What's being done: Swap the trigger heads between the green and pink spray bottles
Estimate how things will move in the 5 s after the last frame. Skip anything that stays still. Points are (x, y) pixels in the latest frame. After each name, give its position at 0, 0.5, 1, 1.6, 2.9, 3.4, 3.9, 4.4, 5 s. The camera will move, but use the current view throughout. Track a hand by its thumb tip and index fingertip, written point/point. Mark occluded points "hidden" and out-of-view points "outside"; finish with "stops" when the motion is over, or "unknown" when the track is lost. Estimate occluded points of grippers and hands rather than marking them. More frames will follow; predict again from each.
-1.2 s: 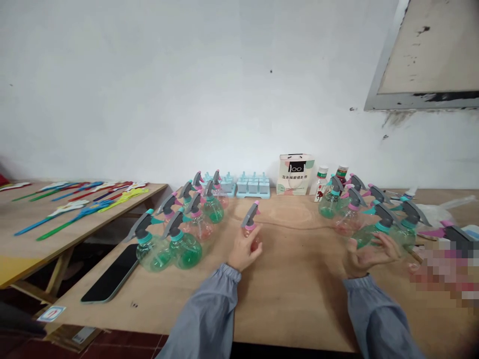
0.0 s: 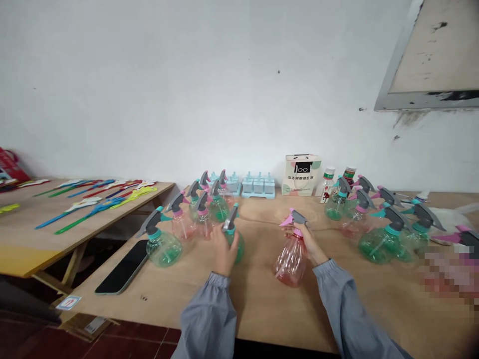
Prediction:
pink spray bottle: (291, 256) (292, 266) (285, 263) (285, 264) (416, 287) (411, 275) stops
green spray bottle: (233, 241) (245, 227) (245, 226) (245, 226) (245, 225) (245, 226) (266, 236) (271, 240) (280, 252)
pink spray bottle: (206, 220) (206, 220) (206, 220) (206, 220) (206, 220) (206, 220) (206, 220) (206, 220) (221, 219)
left hand: (234, 229)/(228, 223) (252, 230)/(238, 219) (253, 228)/(239, 219) (253, 228)/(239, 219) (253, 229)/(239, 218) (253, 229)/(240, 218) (265, 241)/(260, 224) (223, 221)/(206, 215) (232, 223)/(214, 216)
right hand: (292, 222)/(287, 222) (292, 228)/(285, 227) (288, 229)/(280, 223) (288, 229)/(281, 225) (419, 255)/(457, 264) (412, 245)/(469, 260) (292, 234)/(295, 221) (268, 225)/(273, 209) (285, 222)/(278, 220)

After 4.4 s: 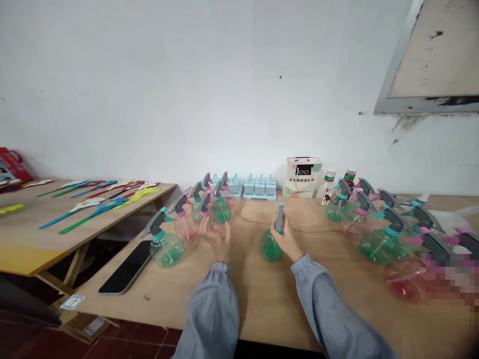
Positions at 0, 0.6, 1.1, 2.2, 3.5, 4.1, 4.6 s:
green spray bottle: (272, 241) (281, 254) (285, 254) (280, 253) (312, 217) (314, 213) (318, 202)
pink spray bottle: (208, 220) (223, 220) (249, 226) (249, 225) (249, 226) (250, 225) (254, 226)
left hand: (225, 222)/(209, 216) (233, 224)/(216, 217) (256, 234)/(243, 217) (257, 234)/(245, 218) (258, 235)/(245, 218) (259, 235)/(246, 218) (261, 237)/(249, 219)
right hand: (270, 227)/(275, 210) (287, 223)/(279, 221) (295, 221)/(284, 224) (289, 227)/(286, 226) (317, 206)/(320, 201) (306, 218)/(324, 213) (308, 205)/(327, 204)

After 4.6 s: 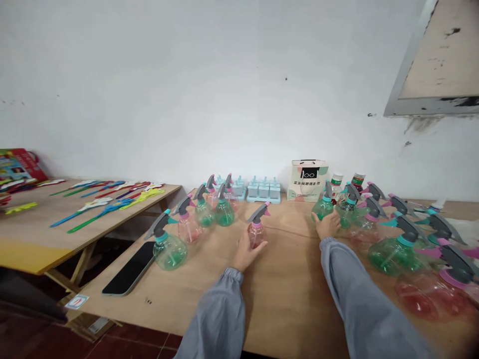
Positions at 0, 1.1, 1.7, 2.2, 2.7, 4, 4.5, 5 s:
pink spray bottle: (257, 230) (288, 246) (297, 264) (292, 263) (292, 263) hidden (338, 238) (339, 225)
green spray bottle: (224, 210) (223, 209) (252, 236) stops
left hand: (264, 242)/(252, 223) (232, 209)/(222, 200) (261, 241)/(249, 227) stops
right hand: (314, 210)/(333, 209) (284, 229)/(284, 225) (293, 231)/(284, 230) stops

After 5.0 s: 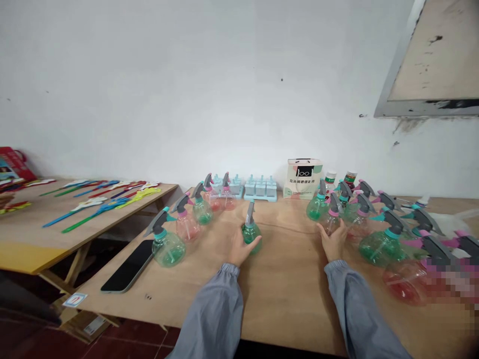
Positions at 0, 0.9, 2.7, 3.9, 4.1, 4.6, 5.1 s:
green spray bottle: (251, 231) (252, 232) (287, 247) (290, 263) (290, 263) (287, 261) (286, 258)
pink spray bottle: (227, 196) (227, 196) (228, 198) (248, 234) stops
left hand: (258, 236)/(247, 223) (260, 238)/(248, 224) (237, 201)/(234, 189) (257, 242)/(257, 227) stops
right hand: (318, 224)/(340, 217) (319, 222)/(336, 217) (287, 229)/(285, 225) (295, 224)/(283, 226) stops

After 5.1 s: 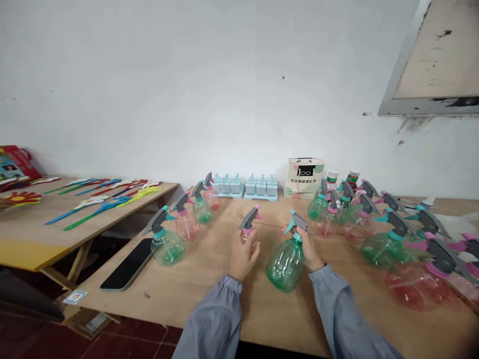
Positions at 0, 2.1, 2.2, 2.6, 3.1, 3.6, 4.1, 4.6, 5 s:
green spray bottle: (286, 259) (342, 239) stops
pink spray bottle: (248, 233) (286, 247) (287, 247) (286, 261) (280, 262) (282, 266) (281, 257) (281, 259) (292, 257)
green spray bottle: (167, 244) (167, 244) (167, 244) (214, 235) (246, 227) stops
left hand: (256, 243)/(257, 228) (201, 234)/(185, 234) (184, 229)/(147, 234) (223, 235)/(210, 229) (256, 233)/(242, 221) stops
right hand: (295, 225)/(285, 228) (278, 230)/(281, 219) (281, 230)/(281, 222) (288, 231)/(279, 226) (284, 235)/(279, 231) (286, 237)/(281, 232) (290, 230)/(286, 228) (285, 230)/(284, 230) (302, 233)/(300, 232)

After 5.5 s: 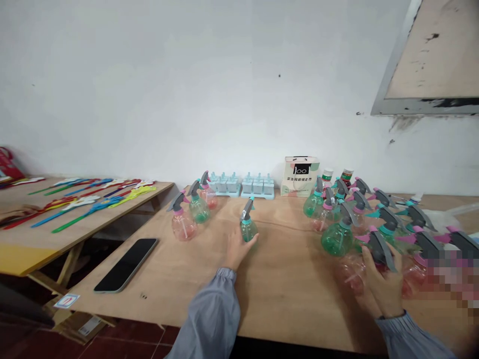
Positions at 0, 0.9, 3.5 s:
green spray bottle: (247, 225) (258, 231) (283, 260)
right hand: (364, 247)/(377, 238) (323, 261)/(331, 248) (287, 229)/(278, 219)

